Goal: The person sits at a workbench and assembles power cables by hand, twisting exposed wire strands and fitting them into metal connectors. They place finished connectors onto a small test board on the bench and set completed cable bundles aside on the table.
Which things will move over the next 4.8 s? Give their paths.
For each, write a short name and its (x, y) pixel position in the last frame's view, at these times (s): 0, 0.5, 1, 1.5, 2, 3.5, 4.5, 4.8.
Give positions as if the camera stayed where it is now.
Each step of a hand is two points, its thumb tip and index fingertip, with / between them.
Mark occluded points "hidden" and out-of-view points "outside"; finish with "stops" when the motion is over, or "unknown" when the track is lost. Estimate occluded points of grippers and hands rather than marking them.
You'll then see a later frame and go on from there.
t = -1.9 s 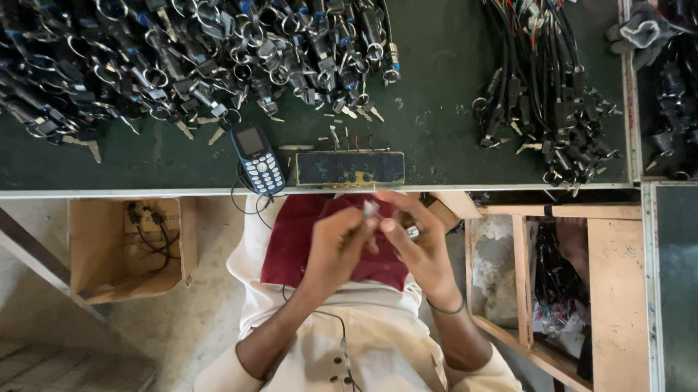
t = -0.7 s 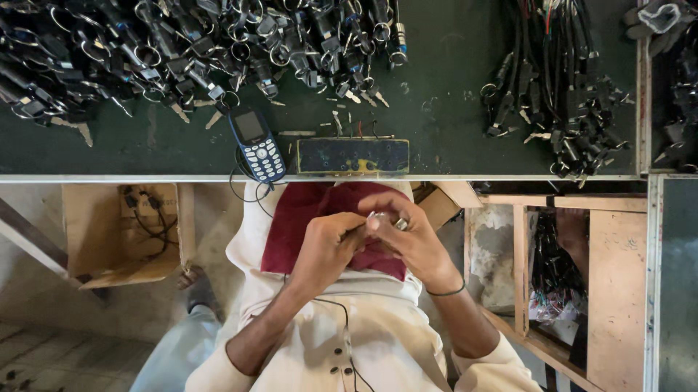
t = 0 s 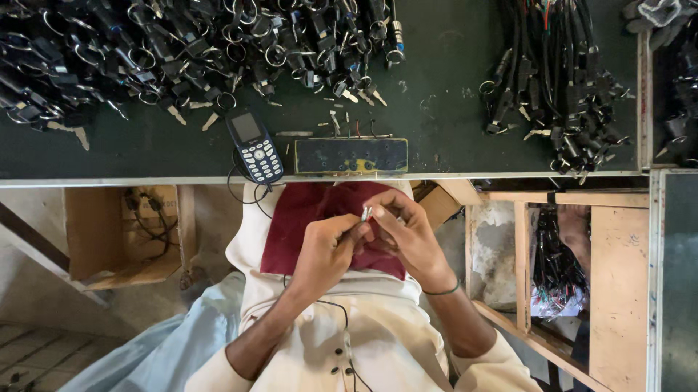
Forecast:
black ignition switch cable with key and white connectors: (365, 222) (363, 224) (390, 188) (376, 226) (379, 218) (369, 219) (355, 222) (352, 212)
left hand: (363, 229)/(365, 237) (361, 232)/(366, 236) (382, 203)/(387, 190) (379, 203)/(379, 216) (380, 186)/(379, 201) (361, 183)/(357, 192) (348, 176)/(344, 191) (347, 166)/(342, 179)
right hand: (377, 209)/(370, 210) (376, 217)/(373, 222) (400, 179)/(402, 186) (405, 201)/(392, 198) (409, 189)/(393, 193) (374, 179)/(368, 183) (370, 214)/(365, 212) (346, 211)/(340, 202)

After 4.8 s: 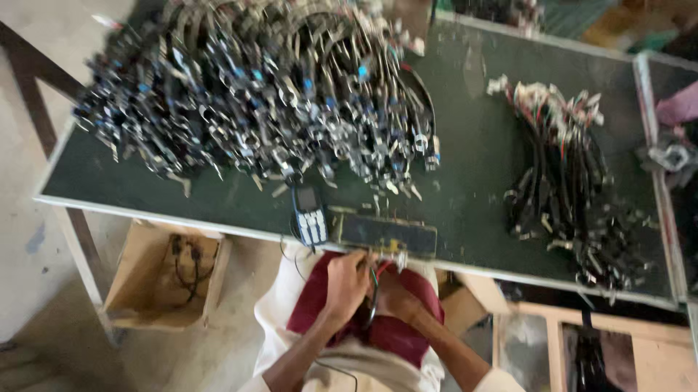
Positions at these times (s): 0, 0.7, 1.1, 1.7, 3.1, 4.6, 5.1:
black ignition switch cable with key and white connectors: (371, 299) (357, 288) (351, 292) (356, 299) (352, 299) (164, 116) hidden
left hand: (373, 254)/(367, 266) (393, 329)/(409, 305) (407, 336)/(407, 322) (431, 341)/(424, 324) (423, 335)/(419, 323) (185, 140)/(184, 95) (360, 292)/(378, 292)
right hand: (365, 298)/(361, 287) (416, 324)/(410, 318) (435, 330)/(427, 308) (552, 291)/(548, 280) (449, 336)/(448, 309) (581, 220)/(584, 219) (523, 162)/(541, 167)

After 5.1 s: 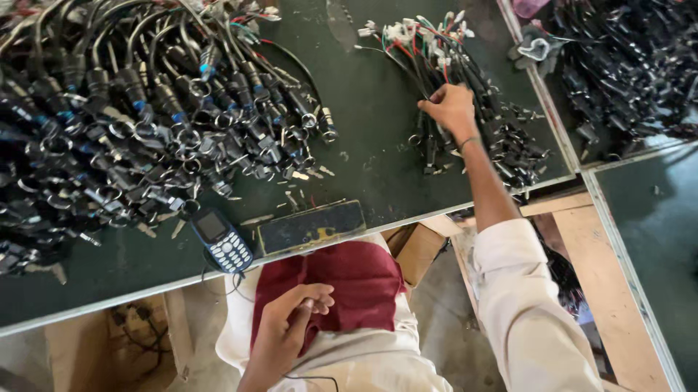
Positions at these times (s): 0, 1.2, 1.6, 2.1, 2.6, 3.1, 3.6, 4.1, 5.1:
black ignition switch cable with key and white connectors: (442, 103) (336, 270) (339, 291) (344, 301) (345, 296) (346, 301) (330, 312) (334, 313) (338, 318)
left hand: (309, 300)/(327, 293) (337, 265)/(348, 268) (347, 285)/(357, 299) (346, 295)/(355, 302) (343, 289)/(348, 289) (349, 297)/(345, 271) (339, 300)/(347, 293) (347, 305)/(350, 304) (353, 308)/(359, 311)
right hand: (419, 106)/(436, 106) (364, 244)/(351, 226) (369, 271)/(367, 240) (375, 277)/(373, 255) (384, 273)/(384, 264) (381, 278)/(369, 269) (366, 280)/(354, 275) (358, 276)/(348, 279) (359, 289)/(360, 298)

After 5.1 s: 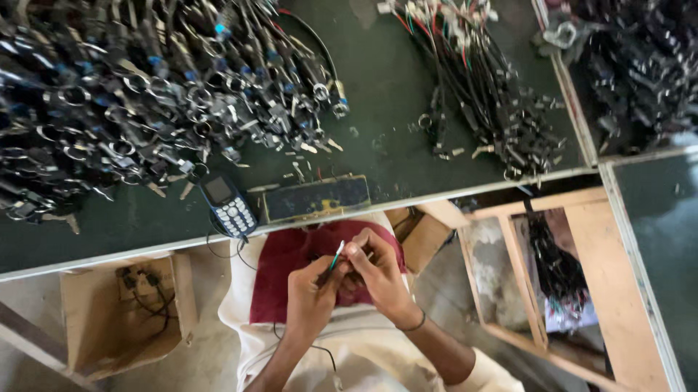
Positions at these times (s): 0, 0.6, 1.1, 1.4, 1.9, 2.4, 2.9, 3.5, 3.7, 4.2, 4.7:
black ignition switch cable with key and white connectors: (329, 272) (335, 268) (322, 267) (327, 267) (330, 271) (331, 270) (320, 265) (326, 248) (329, 244) (330, 244) (332, 263)
left hand: (345, 265)/(351, 268) (345, 264)/(349, 260) (337, 260)/(341, 261) (334, 259)/(341, 275) (335, 265)/(345, 276) (337, 267)/(345, 277) (321, 240)/(329, 242) (329, 228)/(336, 231) (332, 224)/(338, 227) (320, 220)/(327, 228) (319, 232)/(317, 242)
right hand: (352, 246)/(352, 256) (358, 242)/(360, 250) (343, 252)/(341, 249) (343, 246)/(335, 246) (338, 256)/(334, 259) (339, 258)/(335, 259) (360, 241)/(349, 238) (362, 230)/(351, 233) (350, 226)/(350, 240) (343, 212)/(341, 233) (331, 222)/(330, 227)

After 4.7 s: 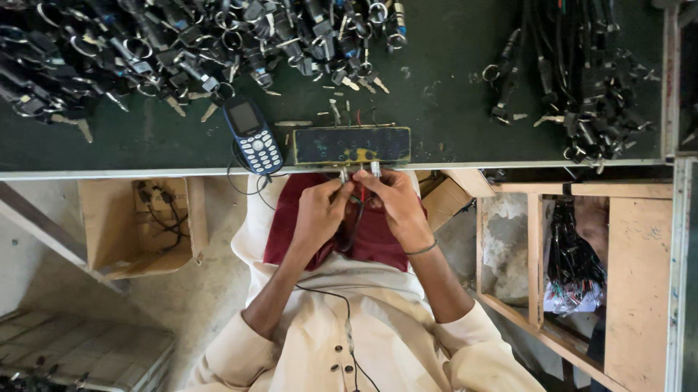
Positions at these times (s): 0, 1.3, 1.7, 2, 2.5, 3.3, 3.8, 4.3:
black ignition switch cable with key and white connectors: (358, 218) (352, 216) (348, 219) (341, 214) (354, 231) (346, 195) (316, 190) (322, 202)
left hand: (350, 183)/(346, 193) (341, 172)/(338, 194) (344, 169)/(339, 191) (345, 169)/(344, 193) (327, 207)/(337, 204) (283, 212)/(288, 197) (316, 229)/(322, 207) (374, 242)/(368, 227)
right hand: (364, 174)/(361, 179) (369, 171)/(360, 181) (357, 219)/(351, 212) (352, 222)/(348, 210) (375, 224)/(361, 216) (346, 231)/(329, 205) (364, 223)/(361, 220) (415, 242)/(406, 225)

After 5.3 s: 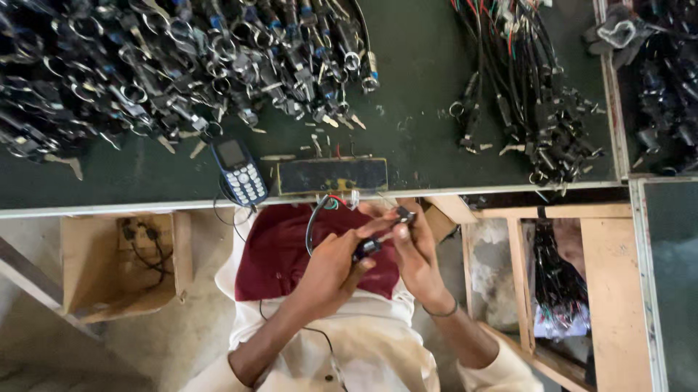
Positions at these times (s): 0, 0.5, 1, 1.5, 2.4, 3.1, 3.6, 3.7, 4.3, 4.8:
black ignition switch cable with key and white connectors: (318, 237) (407, 288) outside hidden hidden hidden hidden hidden hidden hidden
black ignition switch cable with key and white connectors: hidden hidden hidden hidden (554, 76) (529, 121) (343, 224) (351, 231) (342, 237) (357, 239)
left hand: (372, 264)/(371, 238) (402, 297)/(415, 280) outside (281, 222)/(294, 212) (329, 276)/(340, 259) (356, 243)/(353, 193) (347, 226)/(362, 223) (354, 236)/(366, 232) (349, 235)/(359, 227) (357, 244)/(362, 239)
right hand: (400, 229)/(387, 219) (443, 238)/(424, 221) (487, 192)/(475, 178) (536, 77)/(563, 66) (542, 69)/(558, 60) (542, 114)/(513, 125) (391, 220)/(370, 215) (390, 201)/(374, 188) (390, 228)/(390, 219) (363, 230)/(362, 219)

